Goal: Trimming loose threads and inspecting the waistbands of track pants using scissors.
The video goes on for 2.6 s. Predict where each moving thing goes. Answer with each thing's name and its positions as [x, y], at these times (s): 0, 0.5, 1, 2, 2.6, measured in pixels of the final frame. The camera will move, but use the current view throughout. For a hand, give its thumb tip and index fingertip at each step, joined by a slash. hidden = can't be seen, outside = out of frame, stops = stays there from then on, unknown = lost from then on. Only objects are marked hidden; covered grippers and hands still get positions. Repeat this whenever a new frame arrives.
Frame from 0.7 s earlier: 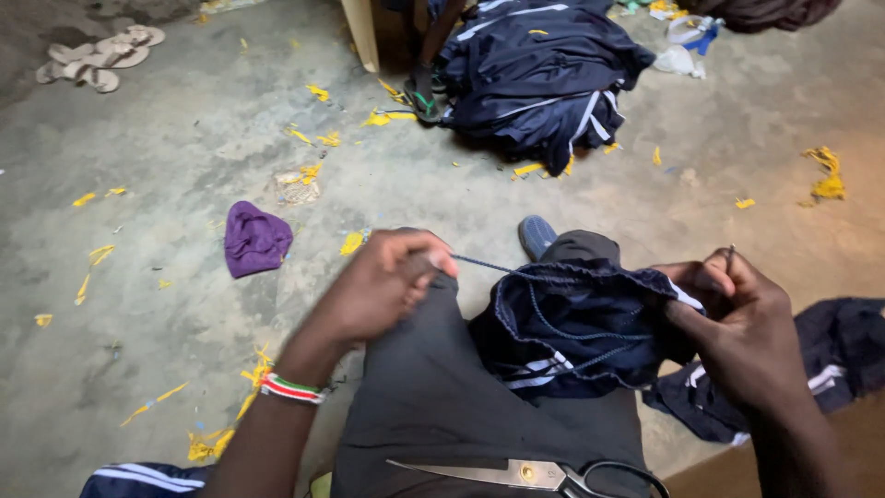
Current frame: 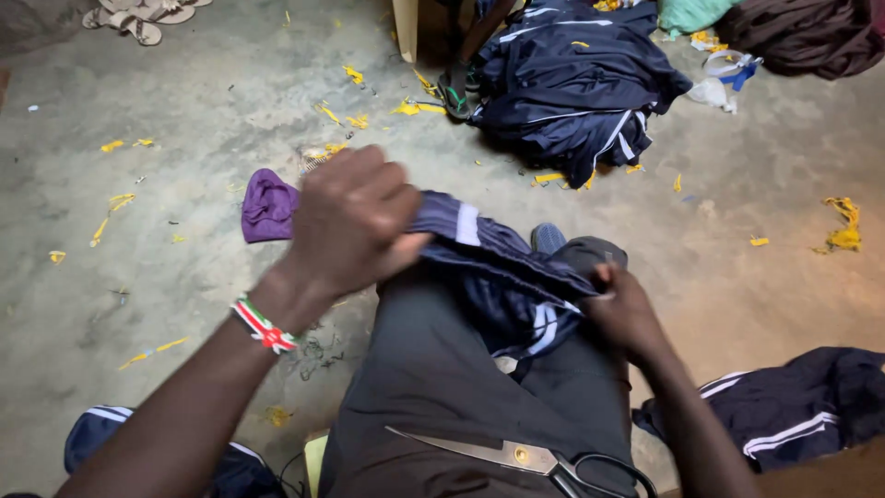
navy track pants with white stripes: [505, 284] [512, 324] [603, 327] [518, 281] [497, 282]
black-handled tailor scissors: [523, 457] [523, 457] [523, 457] [499, 435] [486, 373]
left hand: [435, 229]/[390, 215] [312, 216]/[281, 203] [454, 305]/[458, 235] [360, 341]/[373, 357] [328, 357]/[342, 372]

